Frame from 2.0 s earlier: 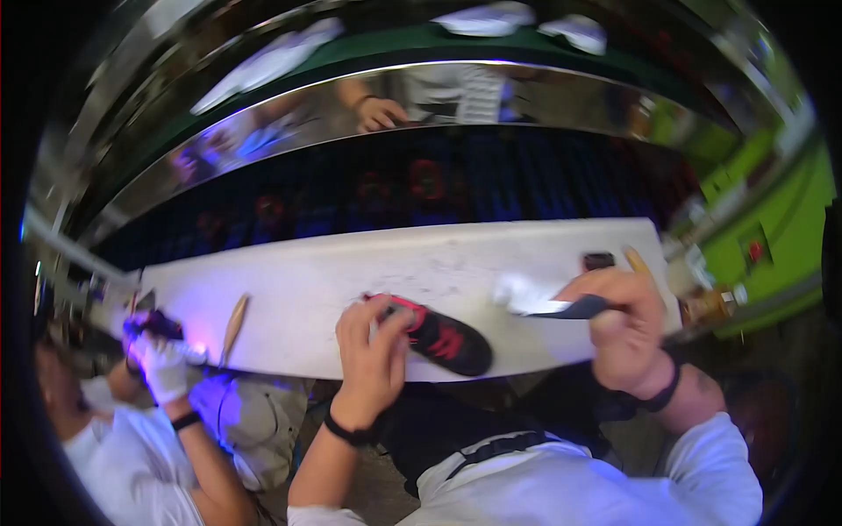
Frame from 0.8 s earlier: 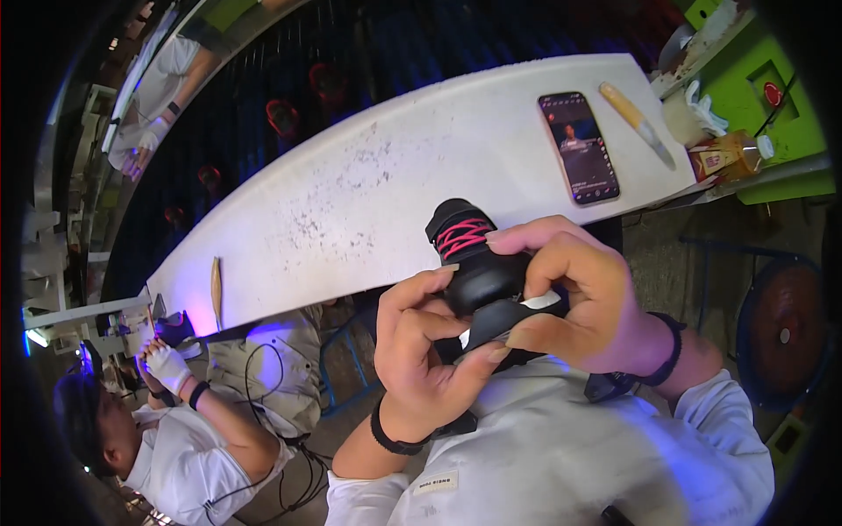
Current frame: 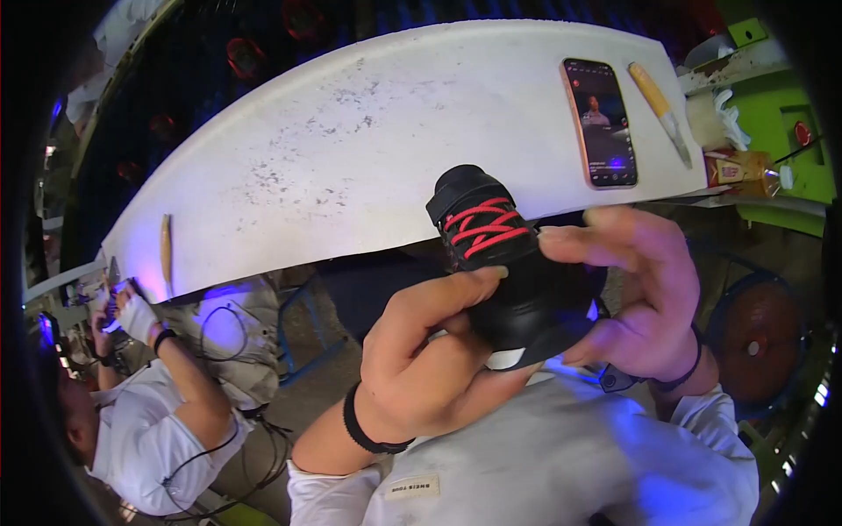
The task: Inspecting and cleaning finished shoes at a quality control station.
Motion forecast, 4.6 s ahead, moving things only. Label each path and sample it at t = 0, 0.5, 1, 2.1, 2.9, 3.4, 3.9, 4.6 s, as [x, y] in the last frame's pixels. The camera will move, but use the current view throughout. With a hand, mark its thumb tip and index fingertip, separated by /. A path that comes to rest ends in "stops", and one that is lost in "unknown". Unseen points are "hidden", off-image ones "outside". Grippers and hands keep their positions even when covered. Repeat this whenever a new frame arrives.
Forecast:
black shoe upper with red laces: [500, 256] [532, 219] [557, 184] [455, 268] [427, 255] [369, 236] [433, 150] [365, 208]
white and black shoe sole: [533, 352] [562, 288] [583, 227] [490, 339] [447, 316] [390, 281] [516, 153] [452, 156]
left hand: [523, 346]/[470, 346] [550, 304]/[527, 281] [562, 246]/[550, 224] [501, 424]/[408, 338] [448, 343]/[407, 290] [368, 287]/[343, 237] [463, 221]/[410, 129] [382, 247]/[349, 187]
right hand: [560, 359]/[588, 247] [662, 218]/[597, 236] [604, 216]/[617, 167] [485, 360]/[518, 338] [458, 314]/[478, 277] [412, 292]/[403, 244] [495, 157]/[429, 40] [425, 168]/[400, 59]

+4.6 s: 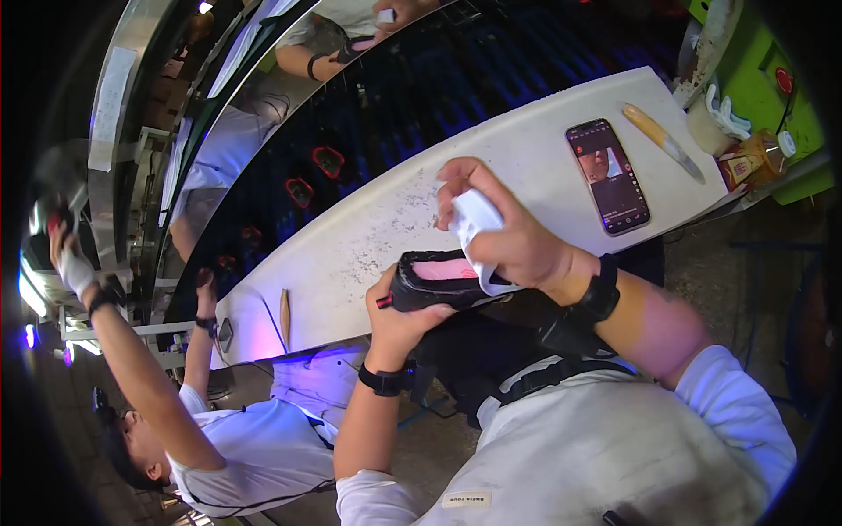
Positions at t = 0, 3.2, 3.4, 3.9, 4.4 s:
black shoe upper with red laces: hidden [289, 219] [302, 203] [415, 269] [402, 240]
white and black shoe sole: hidden hidden [255, 41] [173, 103] [544, 267]
left hand: [454, 307]/[429, 267] [311, 183]/[308, 180] [302, 187]/[303, 186] [371, 255]/[373, 231] [464, 279]/[447, 254]
right hand: [467, 254]/[437, 188] [317, 23]/[336, 12] [261, 56]/[270, 36] [175, 81]/[185, 66] [535, 284]/[545, 262]

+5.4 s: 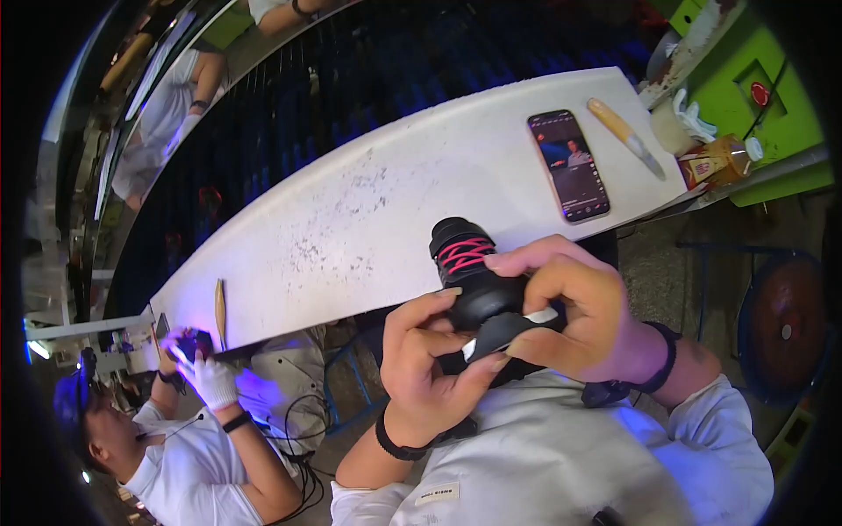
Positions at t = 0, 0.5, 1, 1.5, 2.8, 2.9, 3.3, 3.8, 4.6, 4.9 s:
black shoe upper with red laces: [471, 274] [474, 293] [488, 276] [517, 259] [449, 307] [446, 309] [436, 305] [401, 306] [380, 252] [385, 257]
white and black shoe sole: [507, 334] [508, 359] [522, 346] [535, 302] [481, 367] [480, 357] [461, 348] [419, 340] [406, 235] [408, 238]
left hand: [500, 351]/[455, 340] [503, 373]/[460, 366] [519, 351]/[480, 352] [575, 324]/[511, 209] [487, 418]/[421, 358] [480, 407]/[417, 362] [476, 377]/[420, 331] [412, 365]/[367, 302] [433, 273]/[380, 227] [435, 286]/[390, 223]
right hand: [506, 348]/[532, 307] [505, 379]/[537, 338] [551, 337]/[536, 275] [599, 262]/[542, 267] [476, 374]/[500, 343] [470, 370]/[494, 330] [477, 351]/[488, 319] [434, 342]/[434, 315] [394, 290]/[374, 192] [421, 282]/[386, 225]

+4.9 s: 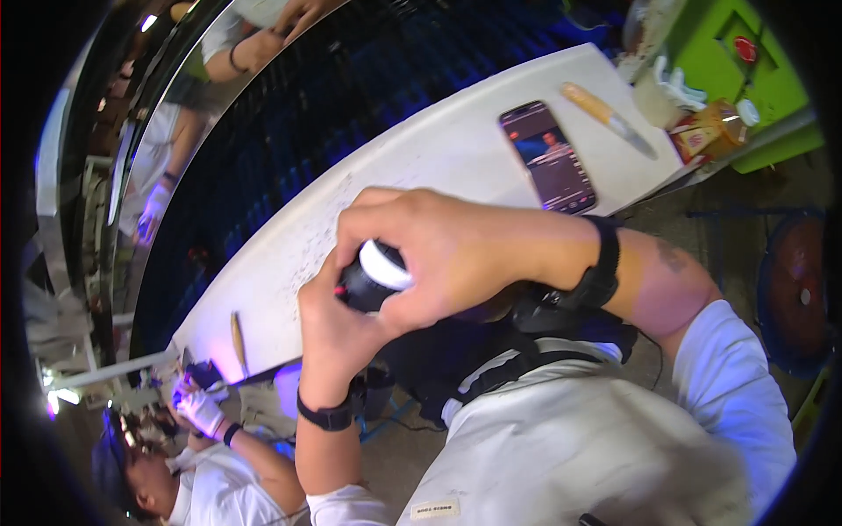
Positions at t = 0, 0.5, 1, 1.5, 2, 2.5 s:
black shoe upper with red laces: [364, 287] [382, 289] [427, 242] [404, 281] [408, 311] [413, 313]
white and black shoe sole: [384, 266] [420, 236] [448, 213] [434, 307] [434, 332] [438, 333]
left hand: [421, 305]/[370, 249] [400, 316]/[362, 274] [455, 272]/[393, 229] [396, 328]/[367, 252] [410, 351]/[368, 327] [417, 341]/[368, 325]
right hand: [397, 310]/[357, 259] [414, 238]/[380, 183] [421, 223]/[361, 167] [453, 330]/[423, 232] [461, 329]/[440, 273] [459, 313]/[454, 293]

